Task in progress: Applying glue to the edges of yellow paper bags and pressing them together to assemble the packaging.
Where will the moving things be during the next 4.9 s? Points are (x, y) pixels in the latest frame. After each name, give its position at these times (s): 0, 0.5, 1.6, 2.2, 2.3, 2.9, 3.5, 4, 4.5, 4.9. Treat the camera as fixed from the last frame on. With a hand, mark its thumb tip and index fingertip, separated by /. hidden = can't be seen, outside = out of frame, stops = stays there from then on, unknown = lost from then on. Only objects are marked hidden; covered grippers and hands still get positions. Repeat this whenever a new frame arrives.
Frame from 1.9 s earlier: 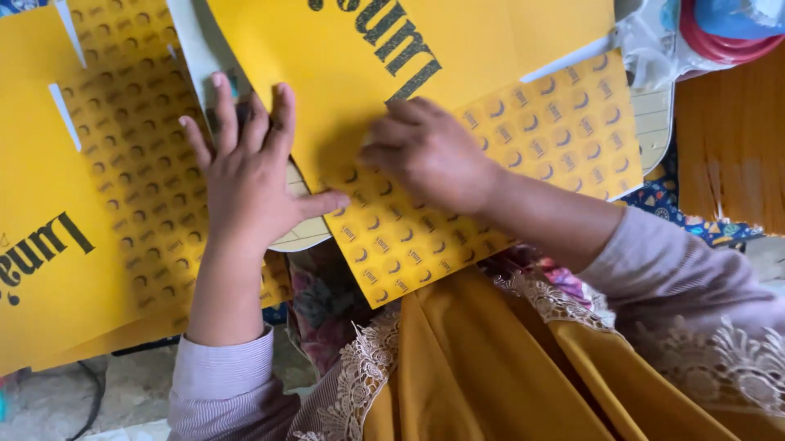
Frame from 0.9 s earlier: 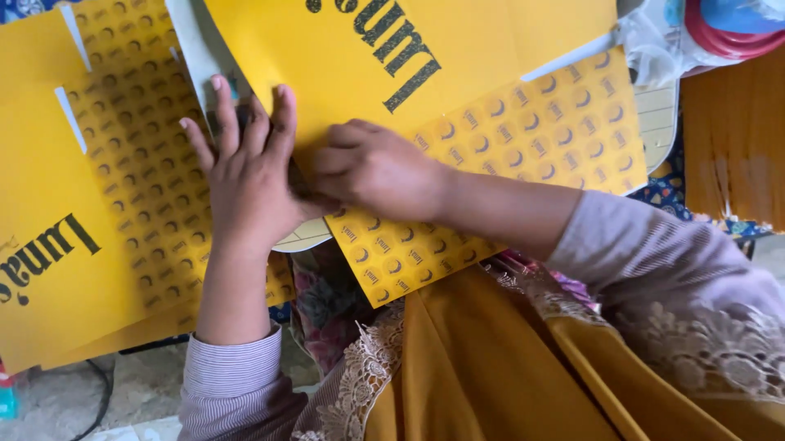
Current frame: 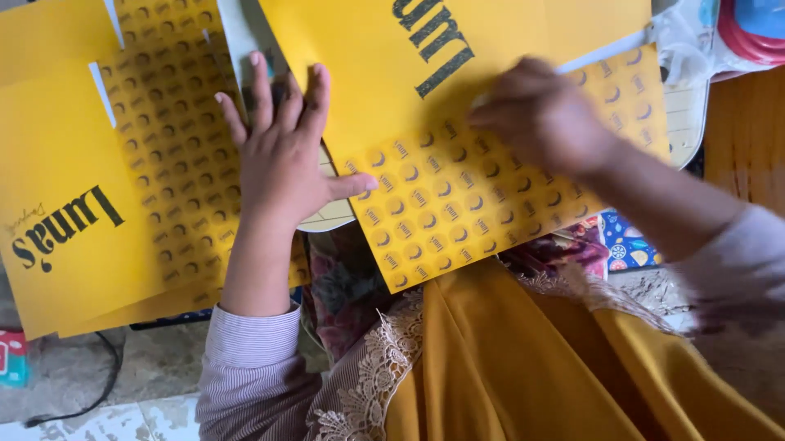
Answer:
left hand: (376, 187)/(317, 67) (382, 190)/(322, 68) (385, 189)/(329, 66) (383, 177)/(331, 63) (385, 179)/(332, 63) (385, 176)/(330, 64) (375, 175)/(334, 65) (388, 164)/(335, 59) (385, 158)/(334, 52) (387, 161)/(336, 53)
right hand: (492, 125)/(473, 119) (396, 158)/(384, 151) (376, 170)/(362, 162) (468, 132)/(456, 127) (408, 155)/(394, 150) (535, 93)/(525, 88) (371, 161)/(384, 157) (510, 92)/(504, 95) (487, 104)/(490, 104) (525, 136)/(525, 136)

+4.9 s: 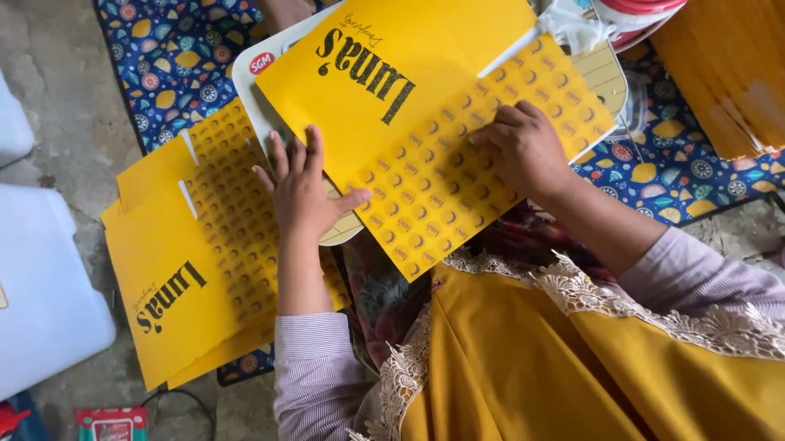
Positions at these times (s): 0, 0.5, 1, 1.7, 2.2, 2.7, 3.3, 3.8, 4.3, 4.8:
yellow Luna's paper packaging sheet: (424, 100) (428, 102) (422, 105) (414, 104) (419, 109) (419, 102) (416, 98) (435, 118) (403, 117) (396, 124)
small white tissue wad: hidden hidden (469, 105) (473, 133) (443, 105) (463, 132) (478, 136) (479, 114) (464, 161) (448, 118)
left hand: (373, 192)/(314, 127) (374, 195)/(314, 127) (371, 200)/(307, 130) (366, 195)/(303, 140) (371, 204)/(308, 144) (366, 194)/(309, 127) (362, 186)/(301, 120) (357, 157)/(301, 87) (358, 201)/(290, 138) (361, 211)/(294, 150)
right hand: (480, 137)/(480, 137) (467, 101)/(464, 96) (480, 108)/(475, 105) (483, 143)/(468, 132) (454, 107)/(440, 105) (467, 132)/(470, 132) (487, 137)/(486, 131) (488, 109)/(481, 106) (476, 168)/(463, 157) (456, 122)/(446, 114)

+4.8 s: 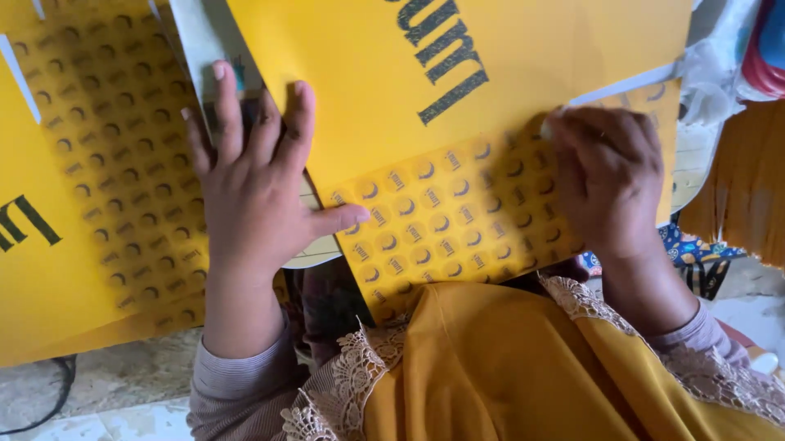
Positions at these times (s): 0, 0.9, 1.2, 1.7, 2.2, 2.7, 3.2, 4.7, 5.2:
yellow Luna's paper packaging sheet: (491, 113) (490, 119) (486, 114) (484, 102) (490, 92) (479, 104) (489, 97) (490, 84) (486, 82)
small white tissue wad: (551, 125) (366, 166) (421, 157) (332, 154) (499, 114) (449, 121) (344, 156) (468, 118) (426, 125)
left hand: (384, 214)/(304, 86) (364, 229)/(303, 85) (370, 237)/(300, 81) (323, 173)/(300, 74) (366, 221)/(299, 70) (368, 228)/(293, 77) (322, 193)/(307, 74) (365, 216)/(300, 66) (367, 218)/(298, 65)
right hand: (559, 135)/(553, 120) (372, 238)/(338, 196) (433, 221)/(396, 178) (355, 222)/(310, 187) (502, 166)/(477, 130) (448, 190)/(420, 152) (357, 220)/(319, 182) (495, 170)/(463, 130) (413, 197)/(393, 154)

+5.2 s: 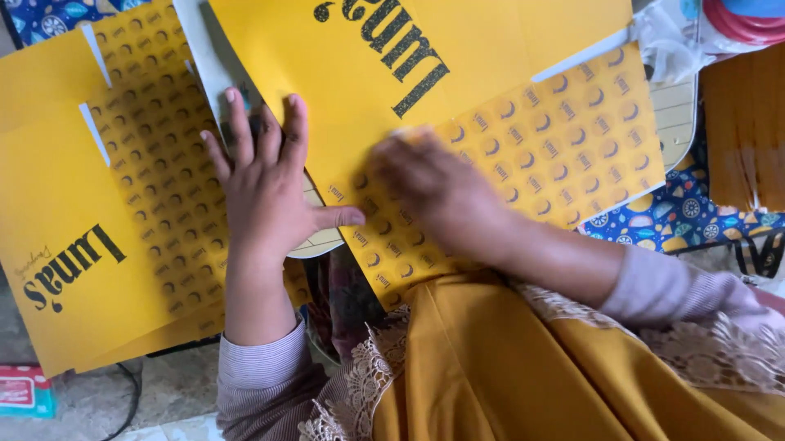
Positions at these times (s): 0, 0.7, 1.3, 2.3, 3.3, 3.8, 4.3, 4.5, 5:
yellow Luna's paper packaging sheet: (456, 93) (455, 102) (460, 105) (457, 95) (457, 105) (479, 100) (468, 118) (457, 131) outside
small white tissue wad: (402, 134) (523, 82) (347, 165) hidden (549, 162) (634, 127) (618, 106) (625, 111) (575, 105)
left hand: (366, 225)/(293, 97) (371, 223)/(294, 102) (334, 209)/(302, 99) (360, 219)/(294, 96) (364, 218)/(271, 110) (310, 235)/(228, 185) (384, 291)/(379, 253) (372, 326)/(370, 282) (207, 291)/(188, 291)
right hand: (398, 198)/(376, 162) (513, 128)/(490, 107) (359, 216)/(330, 189) (403, 205)/(374, 171) (560, 196)/(551, 178) (639, 132)/(645, 131) (624, 128)/(625, 107) (638, 125)/(645, 104) (590, 115)/(590, 101)

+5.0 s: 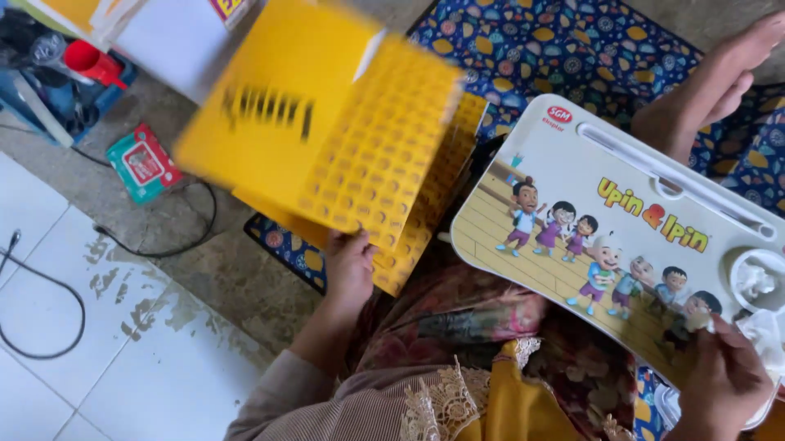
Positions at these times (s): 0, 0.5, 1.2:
yellow Luna's paper packaging sheet: (321, 123) (346, 159) hidden
left hand: (364, 235)/(355, 226) (400, 266)/(411, 239) (628, 355)/(663, 313)
right hand: (710, 336)/(716, 325) (680, 320)/(689, 307) (664, 329)/(705, 314)

